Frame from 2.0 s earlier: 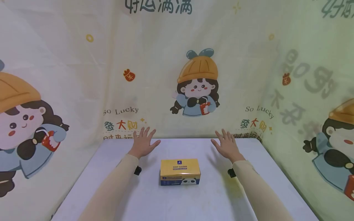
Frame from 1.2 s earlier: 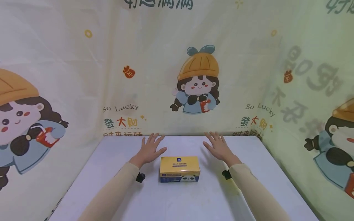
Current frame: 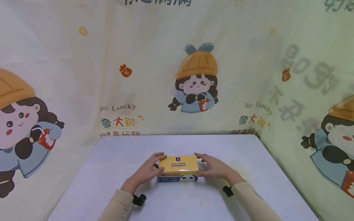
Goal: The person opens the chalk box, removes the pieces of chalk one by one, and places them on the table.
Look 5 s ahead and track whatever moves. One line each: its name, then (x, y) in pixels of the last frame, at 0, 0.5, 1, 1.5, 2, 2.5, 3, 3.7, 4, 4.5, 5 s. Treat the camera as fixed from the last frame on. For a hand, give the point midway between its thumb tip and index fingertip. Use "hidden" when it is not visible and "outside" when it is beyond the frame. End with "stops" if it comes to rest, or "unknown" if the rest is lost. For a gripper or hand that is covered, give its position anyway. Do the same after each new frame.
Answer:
left hand: (165, 163) (161, 166) (160, 166) (160, 165) (160, 167) (162, 164) (168, 168) (170, 168) (171, 167) (162, 152) (163, 152)

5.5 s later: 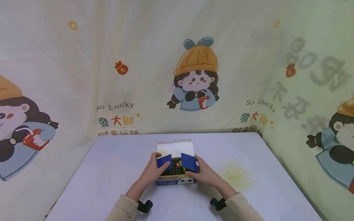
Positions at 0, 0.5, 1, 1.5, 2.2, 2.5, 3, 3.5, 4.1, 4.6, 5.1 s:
left hand: (165, 160) (167, 163) (167, 161) (161, 157) (149, 154) (147, 158) (148, 163) (163, 165) (170, 160) (173, 162) (174, 166)
right hand: (190, 165) (190, 165) (190, 163) (194, 158) (204, 153) (204, 161) (197, 166) (192, 170) stops

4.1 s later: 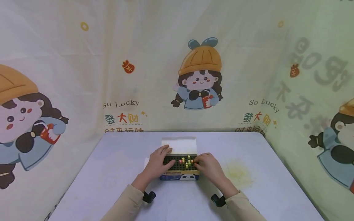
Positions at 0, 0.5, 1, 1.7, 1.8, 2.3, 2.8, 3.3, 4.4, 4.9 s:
red chalk stick: (195, 163) (195, 163) (195, 163) (195, 162) (195, 162) (196, 161) (196, 161) (196, 161) (200, 156) (210, 153)
right hand: (194, 167) (193, 167) (193, 165) (194, 164) (194, 164) (194, 162) (194, 161) (195, 159) (201, 149) (209, 146)

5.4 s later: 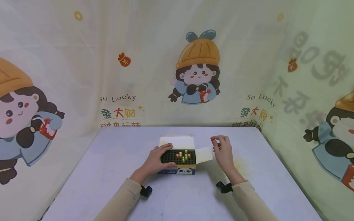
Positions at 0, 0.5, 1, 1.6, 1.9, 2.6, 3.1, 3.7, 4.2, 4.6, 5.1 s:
red chalk stick: (216, 145) (221, 149) (222, 155) (221, 157) (221, 158) (222, 160) stops
right hand: (213, 141) (216, 146) (218, 154) (219, 157) (219, 157) (220, 151) (213, 141) (192, 153) (188, 159) stops

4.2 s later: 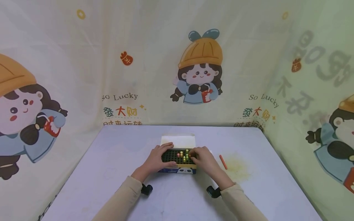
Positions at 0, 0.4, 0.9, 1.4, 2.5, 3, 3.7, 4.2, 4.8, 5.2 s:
orange chalk stick: (190, 155) (190, 155) (191, 154) (191, 154) (192, 152) (193, 150) (202, 147) (208, 148) (219, 153) (220, 155)
right hand: (189, 159) (189, 158) (189, 157) (189, 156) (191, 153) (193, 146) (201, 140) (207, 142) (217, 148) (219, 154)

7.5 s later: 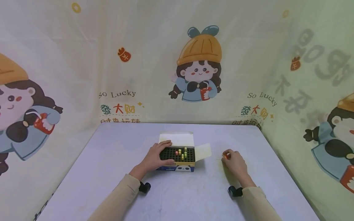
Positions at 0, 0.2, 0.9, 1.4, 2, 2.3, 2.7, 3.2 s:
orange chalk stick: (225, 157) (226, 158) (227, 161) stops
right hand: (225, 158) (221, 153) (205, 145) (197, 147) (186, 158) stops

